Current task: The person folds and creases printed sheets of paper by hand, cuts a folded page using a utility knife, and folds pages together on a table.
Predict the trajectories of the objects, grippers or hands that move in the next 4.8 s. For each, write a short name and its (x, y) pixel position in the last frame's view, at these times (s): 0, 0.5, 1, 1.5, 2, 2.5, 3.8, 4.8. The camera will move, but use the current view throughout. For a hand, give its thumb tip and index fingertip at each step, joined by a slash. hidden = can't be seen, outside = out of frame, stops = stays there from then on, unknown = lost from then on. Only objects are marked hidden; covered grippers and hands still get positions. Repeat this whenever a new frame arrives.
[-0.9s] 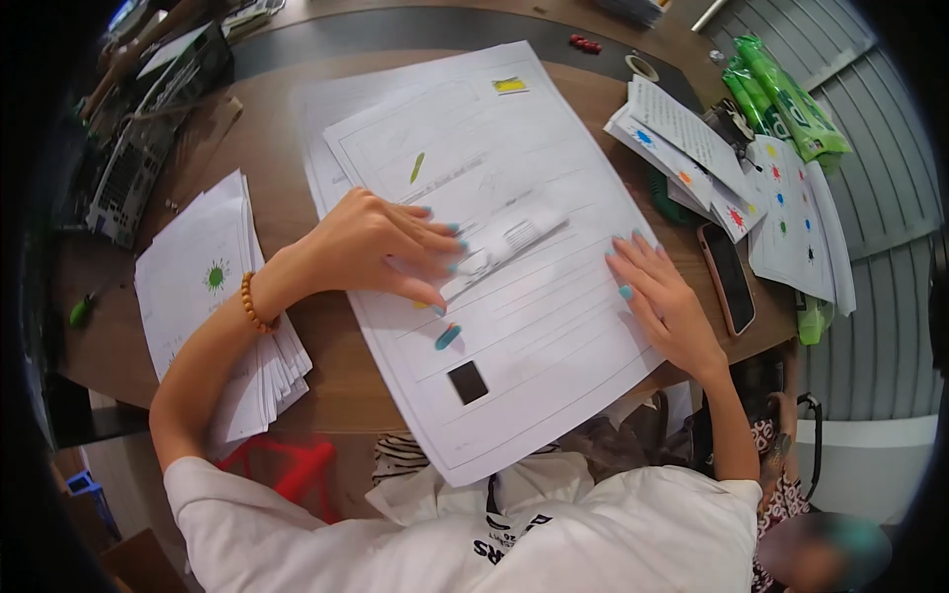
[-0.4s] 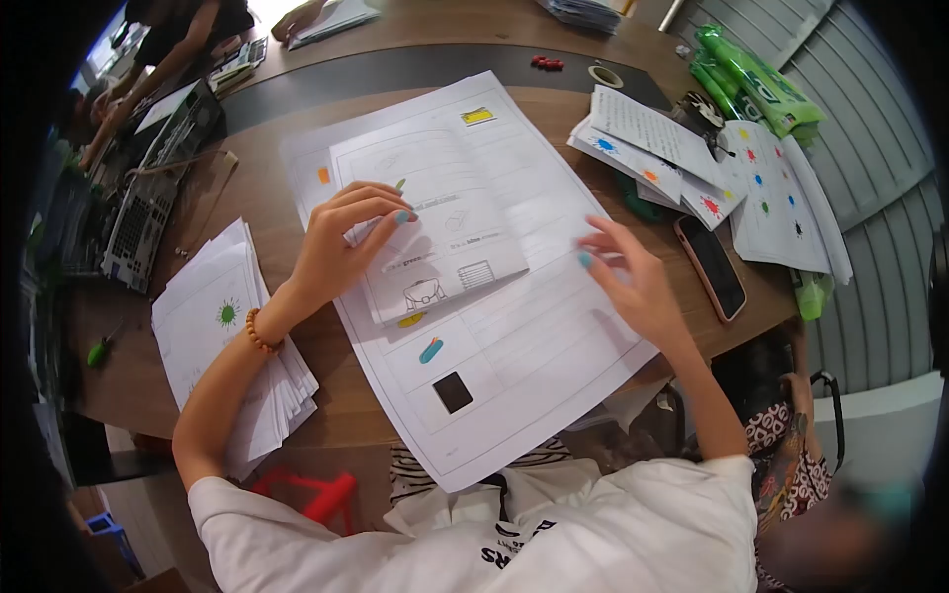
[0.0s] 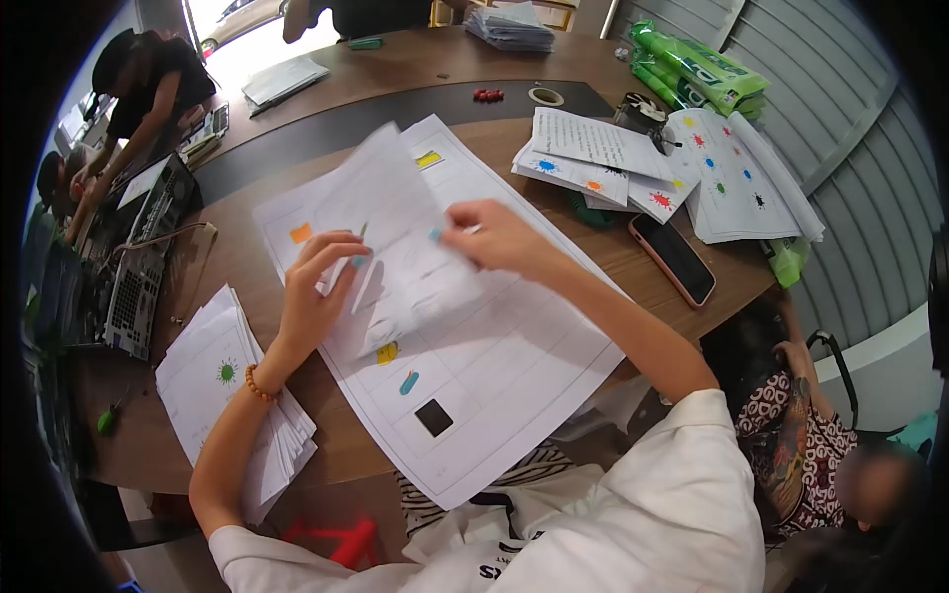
folded white worksheet with line drawings: (400, 245) (627, 156) stops
large worksheet with school supply pictures: (477, 314) (477, 314) (422, 317) (400, 319) (399, 273) (381, 237) (400, 229) (404, 231)
left hand: (357, 268)/(365, 257) (334, 252)/(338, 229) (322, 244)/(327, 222) (329, 248)/(338, 232) (236, 210)/(250, 189) (396, 314)/(377, 256) (398, 324)/(381, 267) (388, 317)/(379, 266)
right hand: (441, 235)/(447, 246) (578, 356)/(548, 297) (557, 433)/(557, 428) (569, 420)/(552, 416) (403, 196)/(400, 192) (386, 207)/(367, 171) (442, 266)/(447, 232) (442, 267)/(446, 231)

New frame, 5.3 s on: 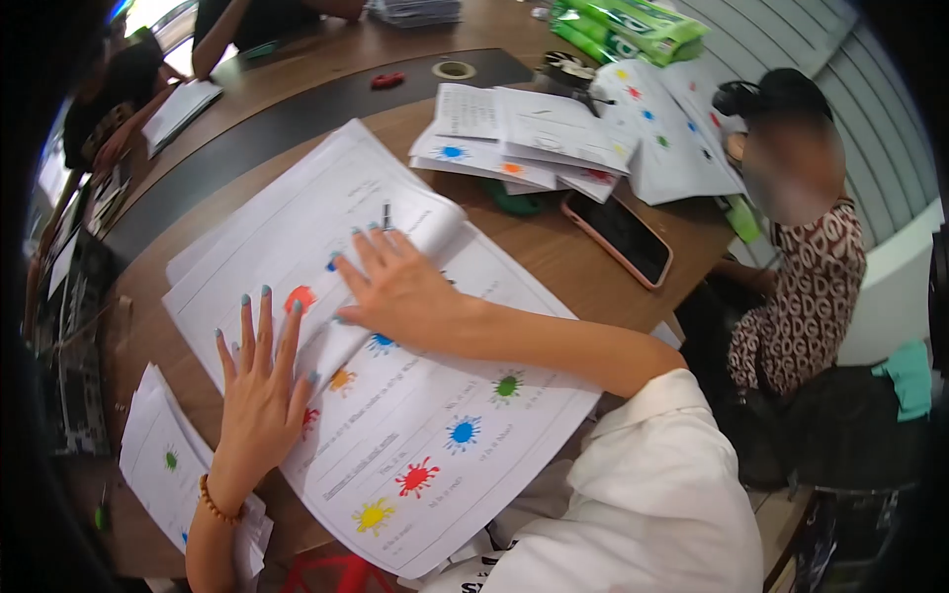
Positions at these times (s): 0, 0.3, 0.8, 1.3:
left hand: (296, 377)/(289, 311) (302, 397)/(342, 353) (304, 396)/(326, 351) (307, 392)/(343, 348)
right hand: (345, 311)/(343, 256) (342, 314)/(340, 254) (326, 419)/(299, 347) (450, 274)/(460, 209)

